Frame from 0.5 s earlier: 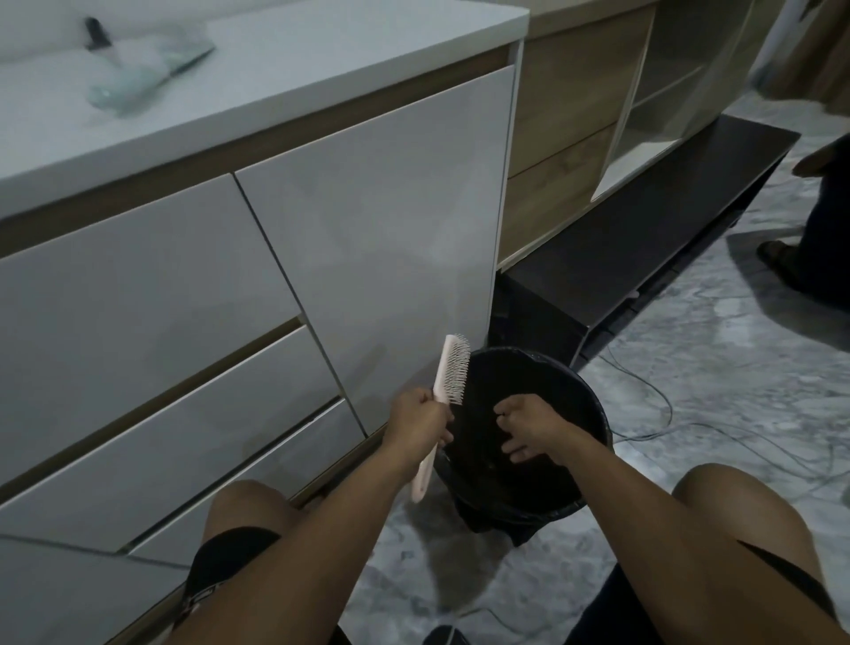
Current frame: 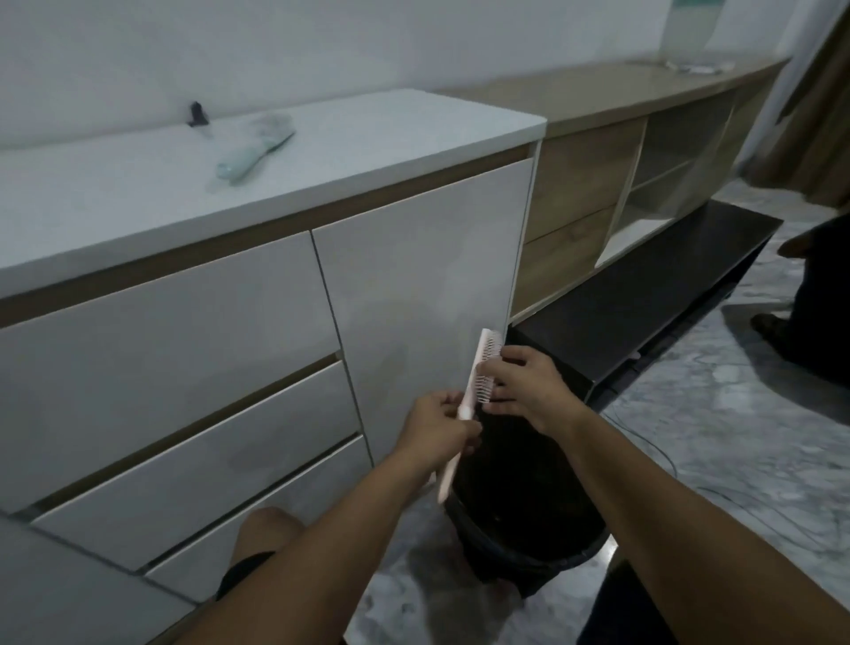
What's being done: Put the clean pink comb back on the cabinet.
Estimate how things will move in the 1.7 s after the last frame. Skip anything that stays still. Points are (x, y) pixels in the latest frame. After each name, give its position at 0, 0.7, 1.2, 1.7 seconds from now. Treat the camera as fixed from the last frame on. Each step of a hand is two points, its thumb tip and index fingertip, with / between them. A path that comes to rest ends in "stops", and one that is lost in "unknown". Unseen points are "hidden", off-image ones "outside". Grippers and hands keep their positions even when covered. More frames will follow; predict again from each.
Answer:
pink comb: (469, 404) (255, 125) (131, 127) (148, 160)
left hand: (475, 430)/(473, 411) (270, 205)/(252, 197) (140, 175)/(118, 163) (156, 170)/(142, 196)
right hand: (477, 367)/(494, 353) (262, 97)/(285, 56) (155, 93)/(148, 94) (184, 130)/(180, 153)

